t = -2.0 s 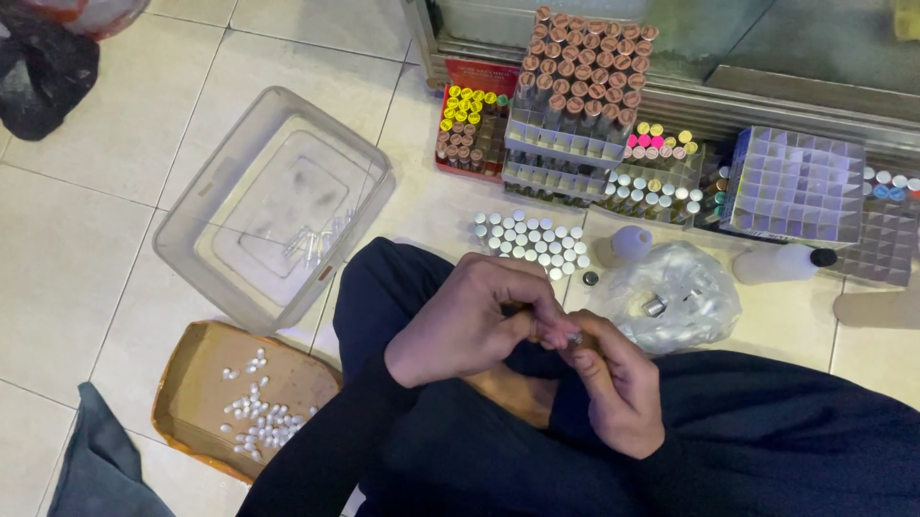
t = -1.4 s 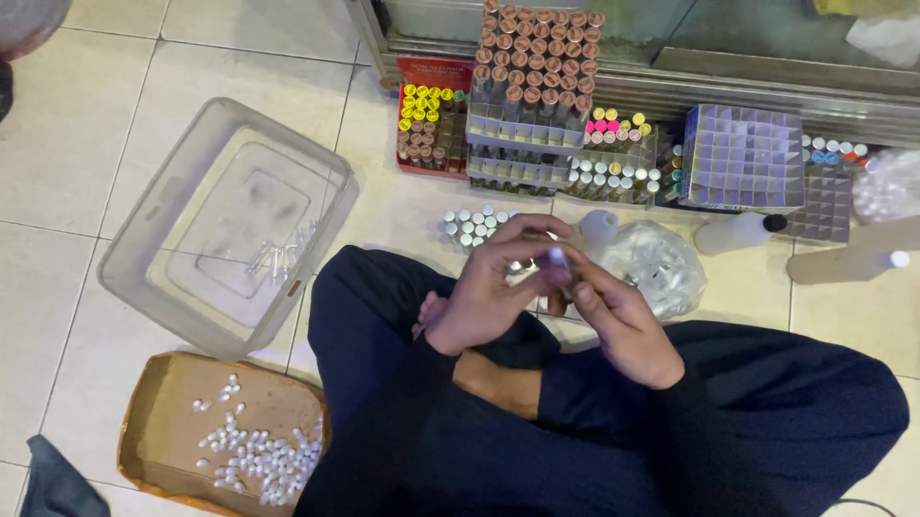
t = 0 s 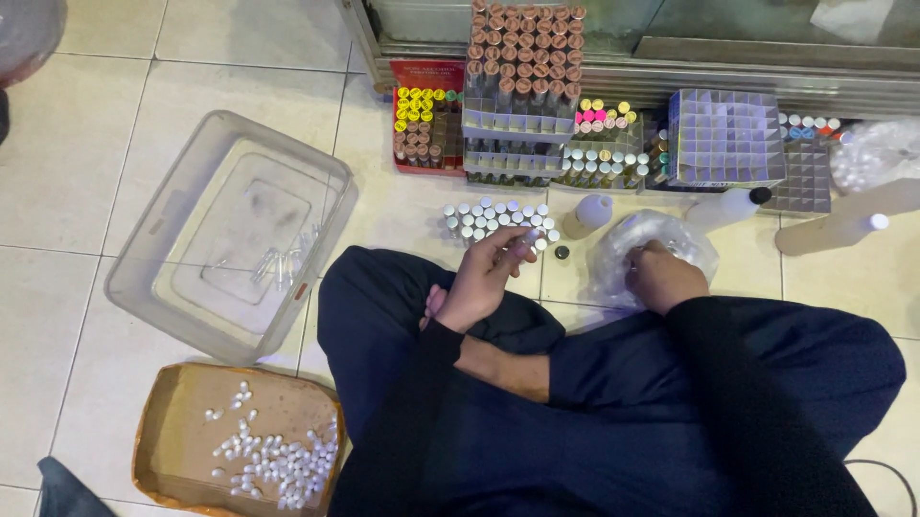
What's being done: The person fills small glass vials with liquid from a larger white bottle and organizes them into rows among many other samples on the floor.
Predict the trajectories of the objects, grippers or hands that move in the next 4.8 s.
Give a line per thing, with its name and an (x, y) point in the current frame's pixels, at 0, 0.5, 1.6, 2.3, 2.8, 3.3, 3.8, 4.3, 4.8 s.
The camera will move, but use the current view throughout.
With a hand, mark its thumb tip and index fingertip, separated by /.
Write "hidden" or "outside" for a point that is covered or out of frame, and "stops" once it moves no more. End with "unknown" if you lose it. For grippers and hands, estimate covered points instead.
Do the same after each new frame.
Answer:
small glass roller vial: (523, 241) (537, 245) (535, 243) (536, 247) (535, 250) (537, 250) (538, 250) (537, 250) (547, 249)
silver vial cap: hidden (633, 226) (601, 236) (578, 247) (566, 251) (569, 254) (568, 252) (566, 251) (577, 247)
left hand: (526, 245)/(536, 231) (557, 249)/(552, 233) (556, 249)/(549, 228) (561, 255)/(554, 234) (562, 260)/(558, 238) (563, 259)/(559, 239) (560, 259)/(556, 241) (562, 260)/(557, 235) (551, 256)/(559, 236)
right hand: (633, 275)/(632, 265) (613, 239)/(621, 214) (599, 242)/(609, 213) (572, 256)/(579, 235) (574, 251)/(571, 238) (588, 242)/(567, 250) (586, 243)/(568, 243) (571, 263)/(568, 240) (580, 249)/(576, 245)

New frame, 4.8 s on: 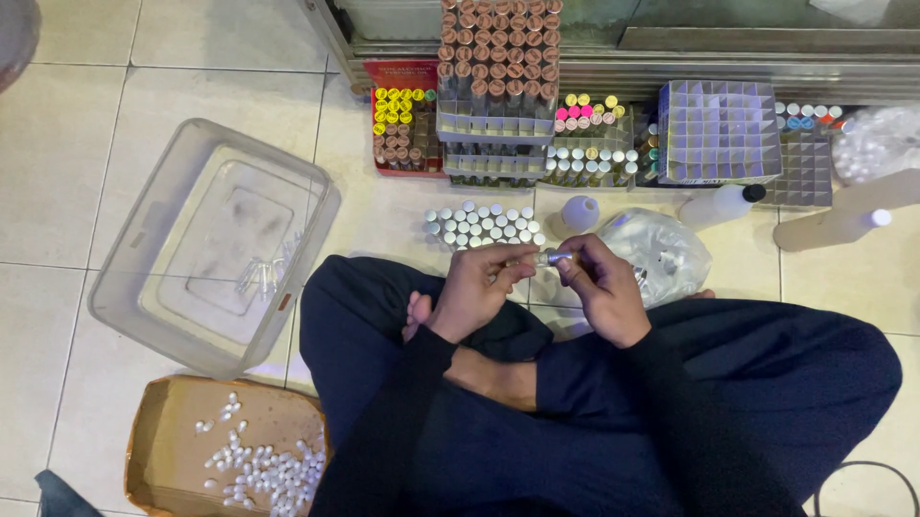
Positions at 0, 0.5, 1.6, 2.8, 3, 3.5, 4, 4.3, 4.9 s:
small glass roller vial: (526, 260) (541, 264) (532, 286) (610, 267) (523, 301) (597, 270) (554, 289) (619, 264) (620, 250)
silver vial cap: (558, 257) (556, 273) (563, 281) (662, 265) (553, 293) (643, 264) (591, 287) (665, 269) (671, 248)
left hand: (530, 267)/(538, 247) (547, 266)/(541, 234) (492, 224)/(553, 189) (464, 241)/(502, 192) (483, 241)/(521, 189) (467, 245)/(493, 190) (482, 245)/(501, 187) (459, 243)/(478, 186) (457, 240)/(474, 190)
right hand: (561, 260)/(557, 255) (553, 286)/(561, 261) (556, 284)/(560, 268) (642, 267)/(635, 253) (561, 289)/(559, 283) (619, 266)/(615, 257) (562, 289)/(580, 272) (612, 264)/(617, 255) (652, 241)/(648, 233)

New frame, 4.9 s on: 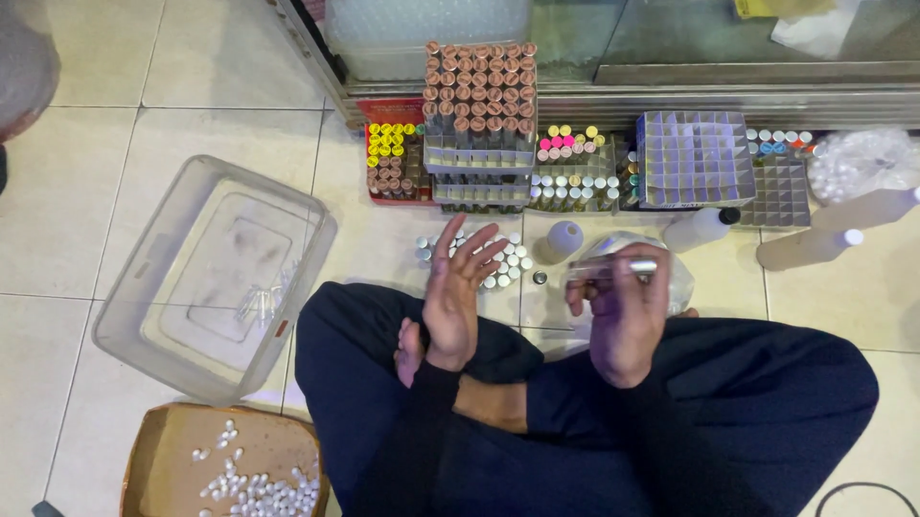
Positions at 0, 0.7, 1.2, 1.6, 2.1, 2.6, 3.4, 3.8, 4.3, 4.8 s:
small glass roller vial: (595, 269) (579, 264) (524, 301) (517, 306) (568, 275) (518, 303) (539, 294) (573, 274) (515, 309) (562, 274)
silver vial cap: (643, 266) (619, 257) (557, 292) (542, 296) (604, 259) (539, 292) (572, 277) (613, 260) (542, 298) (601, 260)
left hand: (440, 262)/(457, 215) (446, 257)/(473, 211) (471, 258)/(487, 205) (477, 261)/(489, 210) (454, 255)/(458, 202) (478, 258)/(478, 205) (466, 260)/(478, 208) (463, 264)/(473, 212) (467, 261)/(484, 205) (466, 259)/(472, 209)
right hand: (624, 260)/(622, 252) (601, 254)/(597, 249) (550, 286)/(562, 276) (544, 288)/(544, 285) (582, 262)/(584, 255) (550, 284)/(555, 280) (555, 274)/(556, 269) (589, 262)/(591, 258) (543, 288)/(546, 286) (583, 259)/(579, 259)

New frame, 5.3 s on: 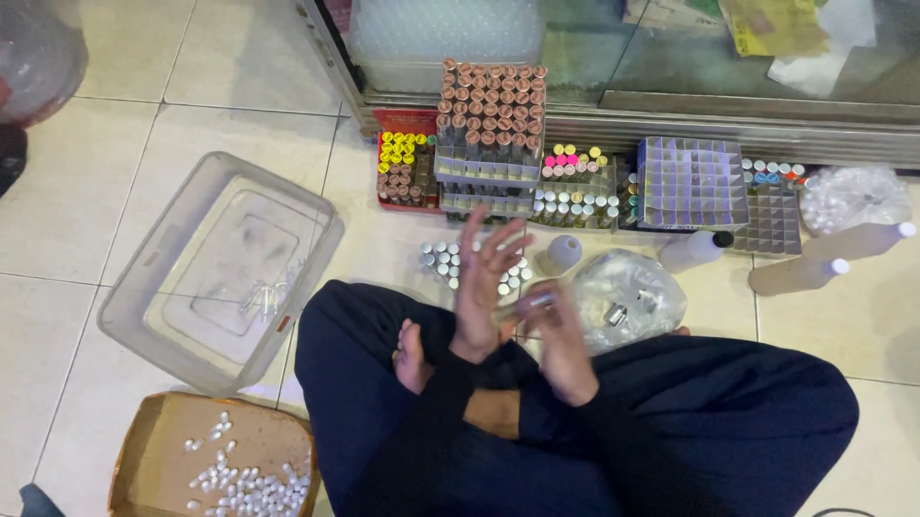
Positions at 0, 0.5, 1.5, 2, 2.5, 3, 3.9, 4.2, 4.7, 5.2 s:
small glass roller vial: (512, 310) (575, 280) (545, 297) (520, 309) (562, 284) (527, 308) (581, 279) (589, 270) (522, 305) (599, 269)
silver vial cap: (542, 300) (612, 271) (575, 282) (547, 297) (598, 274) (551, 298) (623, 281) (632, 269) (547, 293) (642, 264)
left hand: (476, 256)/(486, 208) (453, 261)/(464, 212) (470, 263)/(473, 212) (485, 260)/(480, 204) (475, 258)/(475, 207) (493, 260)/(499, 209) (475, 250)/(487, 202) (467, 252)/(482, 207) (489, 259)/(501, 208) (472, 254)/(480, 206)
right hand: (550, 289)/(556, 287) (598, 264)/(589, 264) (561, 275)/(559, 274) (564, 289)/(557, 287) (582, 266)/(574, 266) (547, 291)/(551, 291) (587, 272)/(572, 276) (612, 267)/(599, 264) (535, 287)/(530, 288) (623, 259)/(614, 258)

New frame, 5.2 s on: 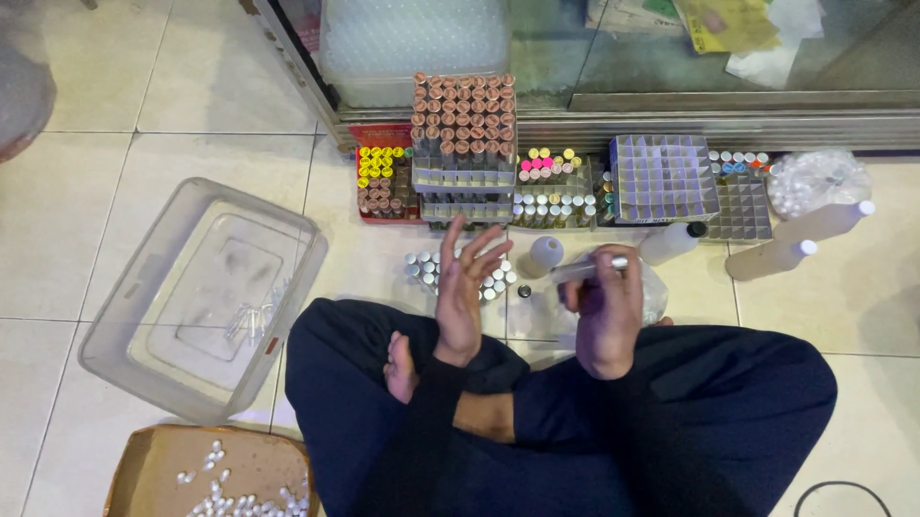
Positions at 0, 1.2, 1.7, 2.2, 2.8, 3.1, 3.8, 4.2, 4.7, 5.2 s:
small glass roller vial: (578, 270) (503, 311) (585, 269) (509, 309) (510, 306) (533, 291) (510, 304) (511, 300) (582, 271) (523, 300)
silver vial cap: (618, 263) (527, 297) (629, 267) (532, 295) (534, 292) (570, 282) (533, 290) (536, 285) (623, 274) (552, 283)
left hand: (454, 263)/(459, 216) (465, 266)/(467, 216) (438, 263)/(437, 218) (478, 266)/(475, 216) (477, 265)/(468, 210) (474, 260)/(459, 209) (471, 262)/(465, 212) (485, 262)/(473, 216) (449, 256)/(440, 210) (490, 264)/(483, 218)
right hand: (600, 259)/(592, 259) (519, 294)/(515, 295) (606, 262)/(598, 265) (518, 290)/(515, 294) (552, 281)/(544, 285) (547, 278)/(540, 280) (541, 278)/(537, 283) (530, 280)/(529, 281) (580, 268)/(577, 270) (551, 271)/(546, 278)

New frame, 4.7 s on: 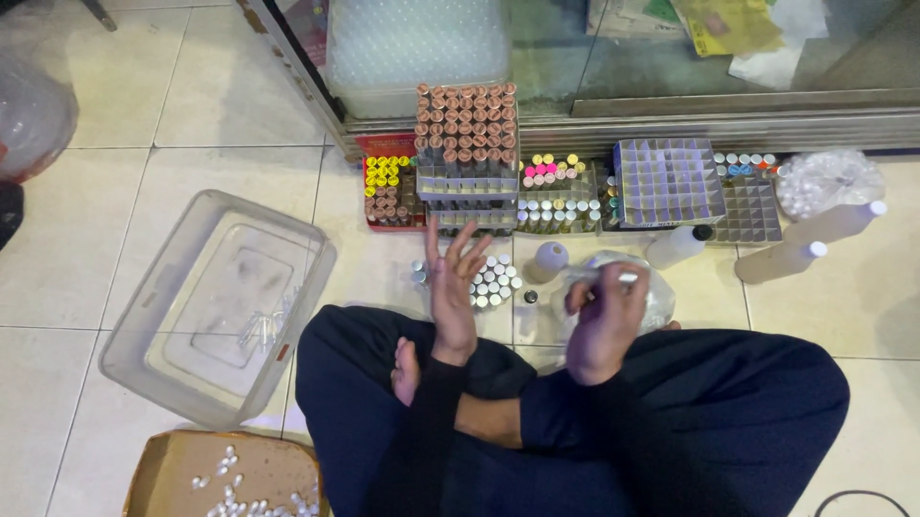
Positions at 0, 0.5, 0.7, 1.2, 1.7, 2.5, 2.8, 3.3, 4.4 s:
small glass roller vial: (585, 274) (527, 304) (524, 307) (546, 289) (511, 309) (543, 289) (529, 298) (521, 303) (532, 292)
silver vial cap: (627, 277) (556, 287) (551, 293) (579, 271) (533, 297) (574, 271) (560, 279) (546, 289) (565, 276)
left hand: (452, 261)/(444, 217) (493, 269)/(487, 224) (489, 264)/(482, 217) (456, 261)/(452, 219) (476, 261)/(471, 217) (456, 258)/(447, 217) (472, 260)/(465, 214) (470, 255)/(456, 207) (462, 260)/(456, 218)
right hand: (583, 272)/(581, 274) (555, 275)/(550, 282) (552, 280)/(546, 281) (565, 265)/(559, 268) (545, 279)/(544, 280) (563, 268)/(554, 272) (552, 270)/(543, 280) (547, 282)/(540, 282) (565, 267)/(551, 271)

